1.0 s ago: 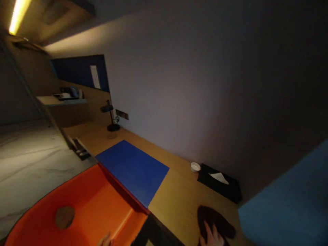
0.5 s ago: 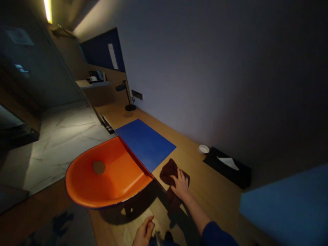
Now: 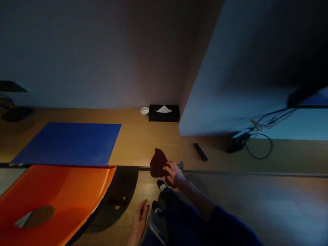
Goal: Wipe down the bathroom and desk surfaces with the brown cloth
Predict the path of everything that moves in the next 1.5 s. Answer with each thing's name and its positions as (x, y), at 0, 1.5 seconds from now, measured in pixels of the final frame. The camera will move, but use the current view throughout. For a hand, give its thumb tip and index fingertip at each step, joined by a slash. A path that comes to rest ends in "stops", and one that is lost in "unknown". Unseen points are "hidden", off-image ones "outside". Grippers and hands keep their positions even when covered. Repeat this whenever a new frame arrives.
brown cloth: (159, 163) (206, 143)
right hand: (169, 176)/(163, 170) (207, 149)/(204, 143)

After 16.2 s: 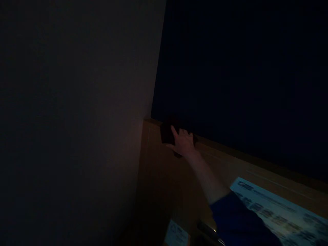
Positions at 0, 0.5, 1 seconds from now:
brown cloth: (173, 134) (156, 145) (272, 192)
right hand: (167, 144)/(173, 127) (157, 153)/(151, 148) (260, 203)/(267, 189)

